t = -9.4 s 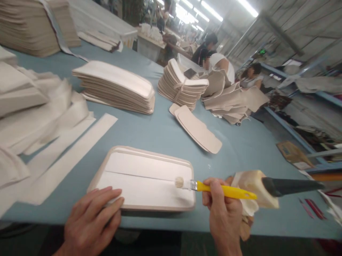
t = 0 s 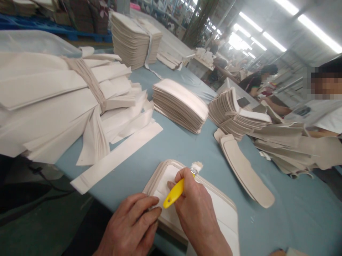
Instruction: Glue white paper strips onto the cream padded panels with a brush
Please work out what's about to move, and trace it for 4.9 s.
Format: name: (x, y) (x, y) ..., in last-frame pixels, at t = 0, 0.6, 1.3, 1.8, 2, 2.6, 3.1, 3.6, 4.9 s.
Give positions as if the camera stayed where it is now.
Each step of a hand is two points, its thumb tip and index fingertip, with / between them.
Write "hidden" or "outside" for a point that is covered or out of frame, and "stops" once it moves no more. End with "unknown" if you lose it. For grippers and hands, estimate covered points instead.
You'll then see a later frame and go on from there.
yellow-handled glue brush: (181, 185) (181, 183) (180, 184) (186, 181) (187, 183) (187, 184) (184, 182) (185, 182) (191, 186)
white paper strip: (190, 249) (191, 250) (191, 249) (194, 250) (197, 251) outside outside outside outside
left hand: (151, 213)/(162, 213) (154, 202)/(162, 191) (154, 202)/(165, 192) (153, 203)/(164, 194) (152, 204)/(164, 194) (151, 205)/(165, 194) (154, 195)/(159, 177) (164, 211)/(173, 180) (163, 210)/(171, 193)
right hand: (178, 187)/(175, 185) (178, 186)/(175, 182) (177, 187)/(175, 183) (179, 184)/(180, 180) (179, 184)/(181, 180) (178, 185)/(180, 181) (178, 184)/(180, 178) (179, 184)/(180, 178) (184, 186)/(185, 181)

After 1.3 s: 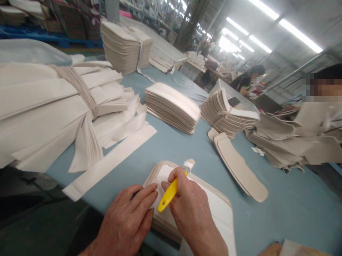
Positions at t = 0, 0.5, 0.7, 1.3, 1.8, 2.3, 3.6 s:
yellow-handled glue brush: (175, 185) (180, 182) (181, 183) (181, 184) (179, 182) (179, 182) (184, 186)
white paper strip: (185, 247) (188, 248) (191, 249) outside outside outside outside
left hand: (148, 204)/(159, 194) (147, 206)/(158, 196) (146, 206)/(158, 196) (146, 207)/(159, 195) (148, 197)/(152, 179) (159, 212)/(167, 181) (158, 211)/(166, 195)
right hand: (172, 188)/(169, 184) (174, 184)/(174, 180) (173, 184)/(175, 181) (173, 186)/(174, 182) (172, 185)/(174, 179) (173, 185)/(174, 179) (178, 186)/(178, 182)

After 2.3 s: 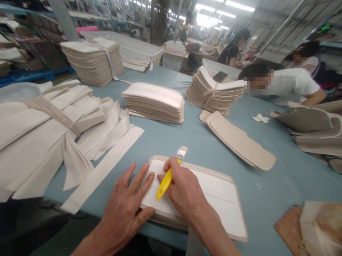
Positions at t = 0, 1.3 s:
left hand: (153, 207)/(153, 176) (151, 206)/(157, 189)

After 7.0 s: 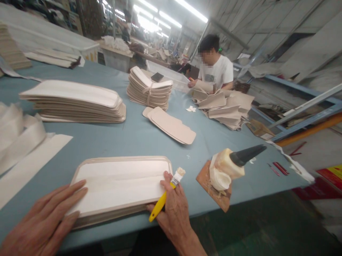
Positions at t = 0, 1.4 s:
yellow-handled glue brush: (166, 195) (107, 210)
right hand: (151, 201)/(160, 184) (72, 239)/(97, 201)

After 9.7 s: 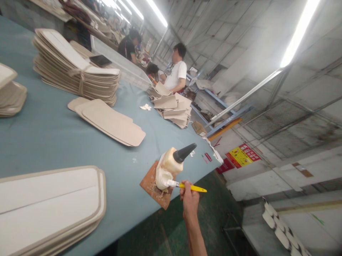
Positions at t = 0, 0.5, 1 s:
yellow-handled glue brush: (187, 186) (187, 186) (113, 190)
right hand: (187, 179)/(181, 184) (187, 180)/(185, 184) (110, 182)/(112, 187)

